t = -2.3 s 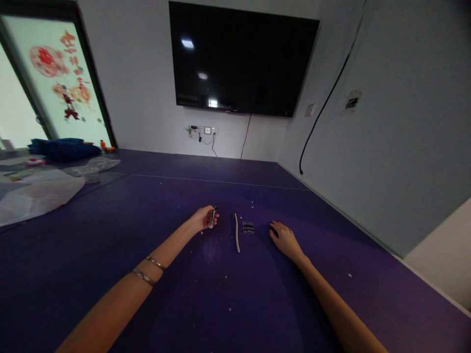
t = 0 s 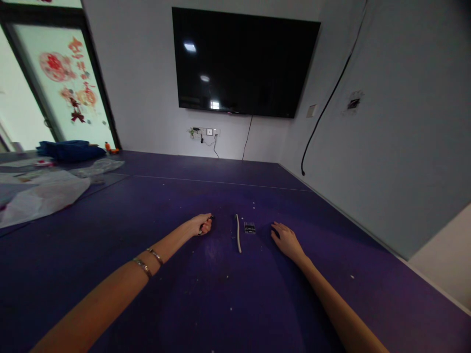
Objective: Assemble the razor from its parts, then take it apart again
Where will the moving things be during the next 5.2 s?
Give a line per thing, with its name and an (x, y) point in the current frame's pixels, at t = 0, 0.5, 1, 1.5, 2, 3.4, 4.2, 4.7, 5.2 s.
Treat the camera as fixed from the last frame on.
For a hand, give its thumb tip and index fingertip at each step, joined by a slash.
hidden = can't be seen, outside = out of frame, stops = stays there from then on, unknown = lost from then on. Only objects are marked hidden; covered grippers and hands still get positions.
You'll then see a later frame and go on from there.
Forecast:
silver and black razor handle: (205, 223) (218, 213) (224, 215) (224, 216) (227, 216) (229, 214) stops
long white curved handle: (238, 233) (238, 233) (238, 233) (238, 233) (238, 233) (250, 208) (250, 210) (253, 207) (252, 212)
left hand: (211, 214)/(209, 220) (223, 203)/(223, 212) (230, 208)/(231, 210) (230, 210)/(226, 210) (234, 213)/(227, 212) (239, 219)/(232, 216) stops
right hand: (273, 232)/(271, 226) (273, 232)/(270, 225) (273, 232)/(270, 226) (256, 228)/(254, 228) (237, 232)/(240, 235) (261, 209)/(255, 205) (262, 210)/(256, 207) stops

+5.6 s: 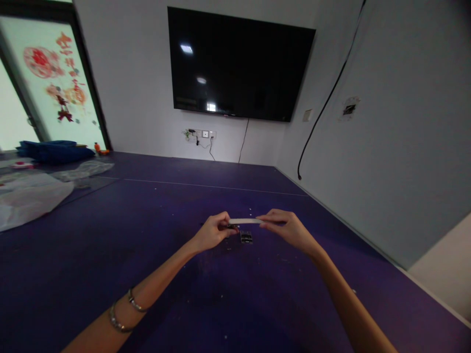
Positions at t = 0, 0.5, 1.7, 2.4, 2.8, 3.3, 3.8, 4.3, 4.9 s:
long white curved handle: (251, 222) (253, 220) (258, 223) (257, 222) (256, 222) (250, 227) (253, 223) (260, 204) (253, 228)
left hand: (237, 233)/(229, 228) (238, 234)/(230, 230) (238, 234)/(233, 230) (239, 234)/(233, 230) (239, 235)/(232, 232) (240, 236)/(234, 232) (240, 237)/(233, 232) (235, 226)/(228, 226) (231, 218)/(232, 218)
right hand: (262, 224)/(256, 219) (263, 225)/(257, 220) (265, 227)/(259, 222) (265, 226)/(259, 221) (265, 226)/(258, 221) (263, 227)/(256, 222) (264, 226)/(257, 221) (267, 214)/(263, 207) (257, 232)/(251, 225)

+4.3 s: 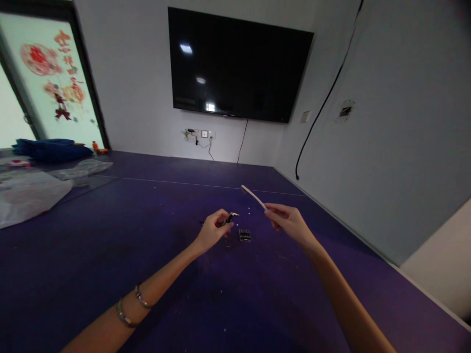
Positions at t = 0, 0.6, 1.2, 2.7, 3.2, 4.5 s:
long white curved handle: (259, 202) (252, 225) (251, 229) (251, 233) (248, 238) (245, 242)
right hand: (266, 212)/(262, 206) (255, 229)/(250, 223) (254, 236)/(249, 227) (252, 245)/(248, 232) (249, 248)/(246, 234) (246, 248)/(244, 237)

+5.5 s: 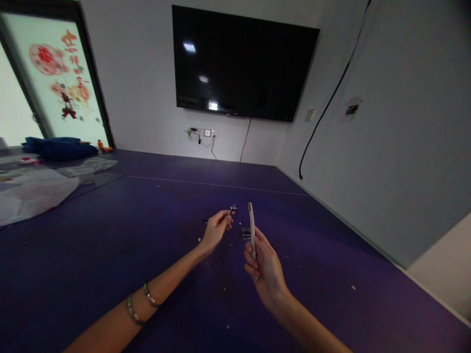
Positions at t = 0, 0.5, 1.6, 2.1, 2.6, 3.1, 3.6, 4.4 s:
silver and black razor handle: (227, 217) (225, 217) (230, 220) (233, 230) (239, 239) (238, 236) (234, 228) (232, 228)
long white curved handle: (252, 231) (264, 204) (257, 219) (261, 217) (258, 219) (259, 219) (264, 209) (242, 247)
left hand: (232, 216)/(234, 214) (234, 219)/(232, 218) (236, 222)/(239, 220) (239, 224)/(241, 222) (244, 228)/(249, 229) (242, 226)/(247, 228) (240, 223)/(241, 221) (239, 223)/(240, 219)
right hand: (254, 238)/(250, 227) (267, 215)/(264, 207) (267, 223)/(259, 215) (270, 221)/(261, 213) (268, 223)/(259, 215) (268, 223)/(259, 215) (270, 219)/(265, 210) (242, 244)/(235, 246)

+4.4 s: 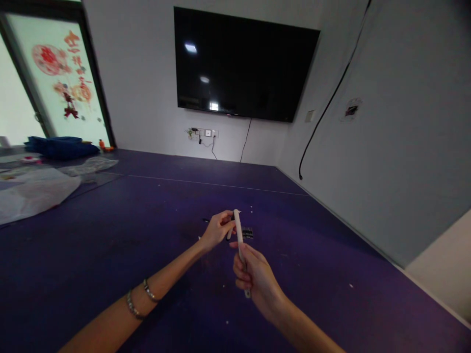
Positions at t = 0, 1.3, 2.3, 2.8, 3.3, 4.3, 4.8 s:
long white curved handle: (241, 245) (238, 245) (242, 242) (239, 247) (259, 206) (248, 221) (248, 221)
right hand: (241, 241)/(234, 244) (238, 243)/(231, 249) (240, 241)/(234, 246) (240, 243)/(233, 248) (258, 207)/(254, 205) (253, 220)/(250, 224) (253, 221)/(250, 226)

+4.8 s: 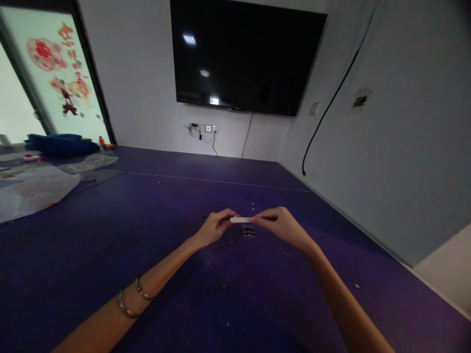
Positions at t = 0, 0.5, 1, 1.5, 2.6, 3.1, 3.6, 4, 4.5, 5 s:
silver and black razor handle: (227, 221) (231, 219) (228, 219) (228, 218) (233, 240) stops
left hand: (234, 221)/(240, 218) (234, 220)/(240, 218) (233, 220)/(239, 217) (234, 220)/(239, 218) (242, 232)/(239, 234) stops

